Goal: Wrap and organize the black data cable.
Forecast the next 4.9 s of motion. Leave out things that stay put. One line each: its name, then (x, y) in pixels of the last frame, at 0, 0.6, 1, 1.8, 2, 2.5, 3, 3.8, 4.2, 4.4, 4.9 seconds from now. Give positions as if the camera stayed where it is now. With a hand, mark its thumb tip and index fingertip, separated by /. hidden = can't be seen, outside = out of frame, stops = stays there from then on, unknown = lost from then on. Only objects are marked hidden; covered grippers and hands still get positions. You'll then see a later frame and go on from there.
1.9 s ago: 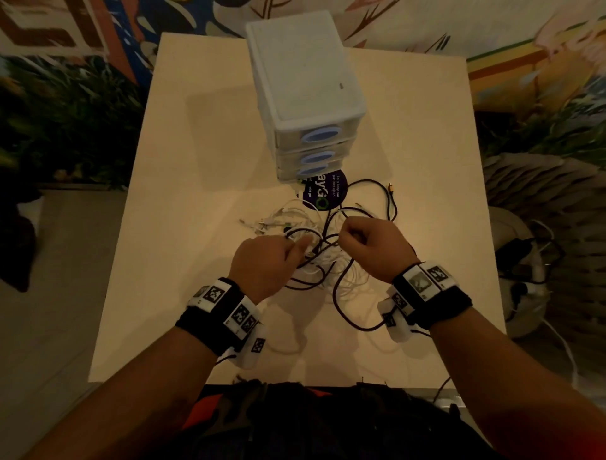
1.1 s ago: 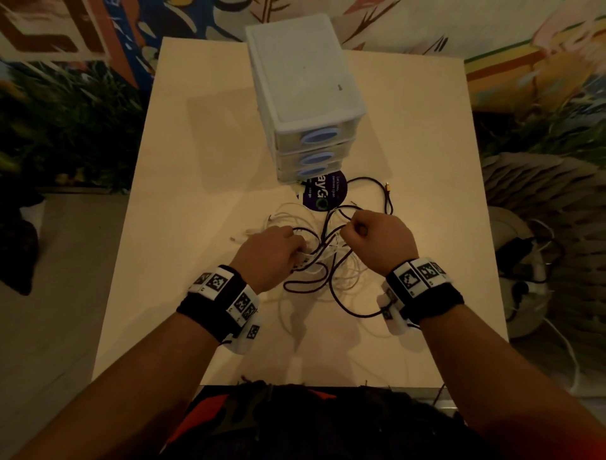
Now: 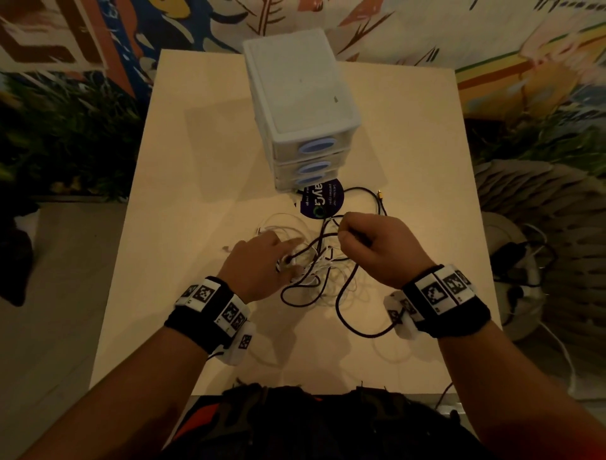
black data cable: (343, 285) (341, 257) (354, 274) (343, 297) (339, 296) (353, 269) (347, 256) (335, 260) (335, 256) (339, 242) (325, 251)
left hand: (301, 264)/(301, 240) (256, 202)/(274, 204) (258, 225)/(278, 235) (293, 238)/(293, 245) (300, 249)/(304, 257) (297, 233)/(302, 235) (310, 250)/(304, 256) (313, 239)/(302, 238) (310, 235)/(306, 240) (319, 226)/(302, 241) (293, 207)/(304, 208)
right hand: (343, 233)/(347, 243) (410, 232)/(395, 240) (385, 248)/(388, 254) (399, 248)/(403, 273) (392, 251)/(379, 260) (370, 252)/(362, 250) (369, 239)/(351, 234) (364, 238)/(348, 233) (362, 233)/(351, 228) (359, 222)/(362, 215) (340, 224)/(342, 222)

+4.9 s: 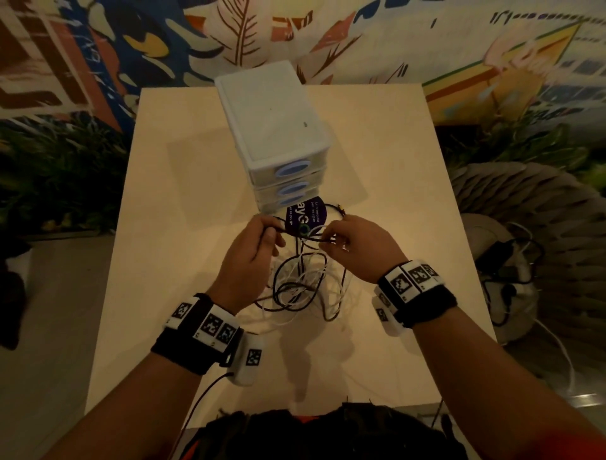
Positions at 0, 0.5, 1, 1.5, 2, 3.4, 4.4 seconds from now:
black data cable: (308, 270) (323, 266) (315, 268) (310, 264) (285, 221) (221, 185) (249, 242)
tangled bundle of white cables: (298, 280) (310, 275) (299, 275) (300, 276) (312, 286) (288, 282) (294, 289)
left hand: (271, 230)/(282, 231) (302, 255)/(312, 220) (273, 186)/(281, 197) (291, 199)/(283, 185) (319, 223)/(318, 234) (274, 204)/(293, 206) (288, 243)/(304, 244)
right hand: (321, 242)/(323, 239) (334, 236)/(334, 233) (340, 249)/(343, 250) (326, 240)/(331, 247) (313, 252)/(317, 249) (323, 300)/(312, 276) (325, 262)/(316, 242)

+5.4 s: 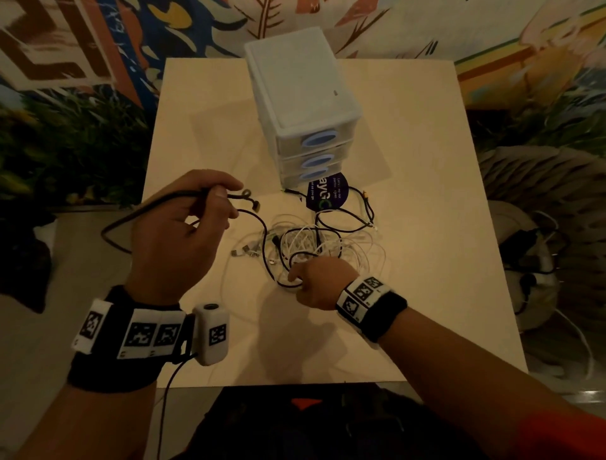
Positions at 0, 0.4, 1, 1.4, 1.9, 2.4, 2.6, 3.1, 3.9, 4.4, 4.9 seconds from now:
black data cable: (204, 199) (207, 219) (299, 209) (303, 209) (297, 242) (292, 231) (256, 235) (278, 231) (304, 241) (314, 230) (313, 230)
tangled bundle of white cables: (308, 247) (315, 250) (325, 239) (322, 238) (313, 244) (317, 244) (309, 249) (324, 255) (334, 252) (329, 256) (328, 257)
left hand: (216, 183)/(238, 186) (233, 218)/(249, 233) (294, 264)/(303, 257) (295, 257)/(297, 251) (288, 260)/(288, 253) (266, 238)/(274, 225) (205, 233)/(218, 224) (279, 246)/(276, 221) (310, 251)/(308, 249) (303, 268)/(292, 269) (311, 250)/(301, 256)
right hand: (298, 292)/(292, 277) (298, 299)/(302, 288) (312, 272)/(318, 268) (316, 265)/(319, 267) (340, 253)/(339, 254) (327, 236)/(327, 247) (358, 243)/(353, 253) (327, 246)/(338, 258) (380, 221)/(365, 206) (337, 207)/(341, 210) (328, 236)/(315, 181)

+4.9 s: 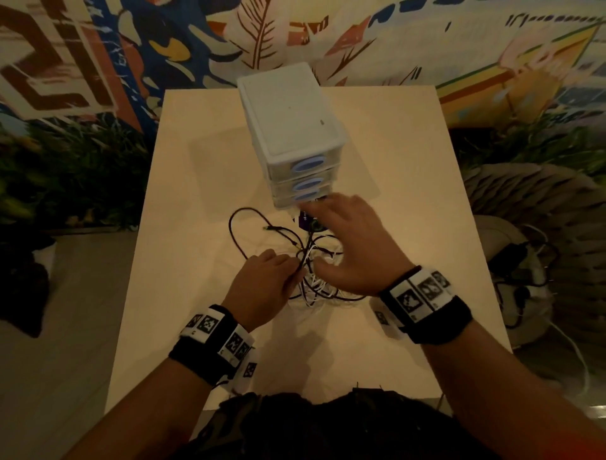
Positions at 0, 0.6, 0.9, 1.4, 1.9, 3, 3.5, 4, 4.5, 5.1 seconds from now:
black data cable: (303, 251) (329, 253) (317, 269) (335, 250) (343, 242) (358, 218) (385, 222) (394, 238) (391, 251) (384, 229)
tangled bundle of white cables: (317, 278) (323, 276) (313, 281) (317, 276) (306, 283) (309, 275) (317, 275) (318, 276) (305, 270) (305, 265)
left hand: (302, 270)/(293, 276) (288, 283)/(286, 283) (296, 278)/(297, 277) (278, 279)/(278, 277) (293, 263)/(293, 258) (266, 272)/(260, 256) (292, 293)/(295, 289) (308, 290)/(309, 284) (325, 298)/(321, 295) (308, 285)/(305, 263)
right hand: (316, 258)/(303, 206) (351, 223)/(368, 234) (310, 271)/(341, 279) (340, 234)/(350, 253) (294, 259)/(307, 269) (392, 201)/(386, 213) (435, 257)/(426, 264) (430, 272)/(427, 288) (367, 306)/(374, 291) (329, 256)/(327, 257)

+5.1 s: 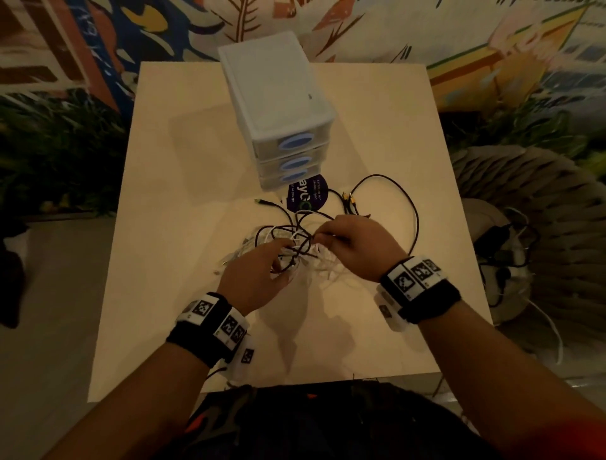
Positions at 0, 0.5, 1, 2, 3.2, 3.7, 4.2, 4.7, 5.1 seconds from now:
black data cable: (374, 209) (376, 205) (387, 217) (395, 196) (398, 171) stops
black data cable: (308, 213) (308, 213) (308, 213) (308, 213) (308, 201) (319, 204) (311, 202) (309, 185) (316, 193)
tangled bundle of white cables: (294, 247) (302, 242) (305, 241) (297, 254) (296, 240) (301, 252) (294, 257) (283, 249) (286, 254)
left hand: (296, 267)/(293, 244) (279, 238)/(280, 233) (280, 242)/(280, 239) (290, 227)/(284, 234) (285, 215)/(288, 214) (289, 237)/(294, 229) (292, 225)/(294, 226) (280, 209)/(279, 211) (296, 210)/(290, 209)
right hand: (318, 236)/(315, 237) (323, 255)/(323, 262) (310, 273)/(308, 280) (309, 272)/(307, 286) (311, 255)/(303, 249) (316, 253)/(314, 265) (311, 254)/(308, 250) (333, 265)/(322, 269) (316, 205)/(318, 179)

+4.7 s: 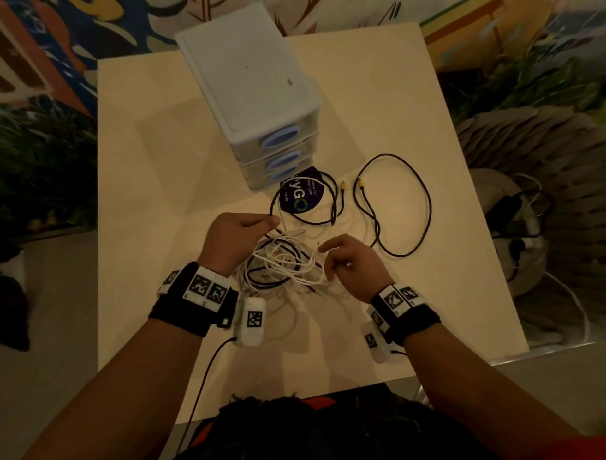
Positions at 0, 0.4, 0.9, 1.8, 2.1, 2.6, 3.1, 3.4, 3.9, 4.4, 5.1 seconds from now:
black data cable: (390, 209) (390, 209) (390, 209) (390, 209) (390, 209) (390, 209) (395, 220) (406, 225) (396, 245) (358, 324) (322, 314)
black data cable: (305, 194) (315, 205) (295, 205) (302, 201) (309, 195) (317, 195) (304, 186) (323, 197) (314, 182) (333, 155) (330, 149)
tangled bundle of white cables: (284, 261) (287, 268) (290, 273) (285, 268) (281, 266) (281, 265) (275, 269) (279, 267) (278, 269) (281, 274) (284, 276)
left hand: (275, 217)/(275, 219) (293, 218)/(286, 216) (293, 238)/(288, 241) (298, 227)/(293, 230) (283, 221)/(283, 229) (277, 207)/(284, 221) (265, 195)/(278, 210) (277, 202)/(277, 205) (283, 212)/(288, 227) (303, 235)/(298, 238) (304, 236)/(305, 235)
right hand: (340, 269)/(328, 277) (315, 214)/(314, 184) (301, 190)/(300, 197) (323, 171)/(316, 176) (343, 183)/(350, 179) (327, 243)/(316, 224) (339, 250)/(329, 239) (314, 243)/(310, 242) (290, 237)/(299, 229) (294, 182)/(296, 185) (299, 204)/(301, 199)

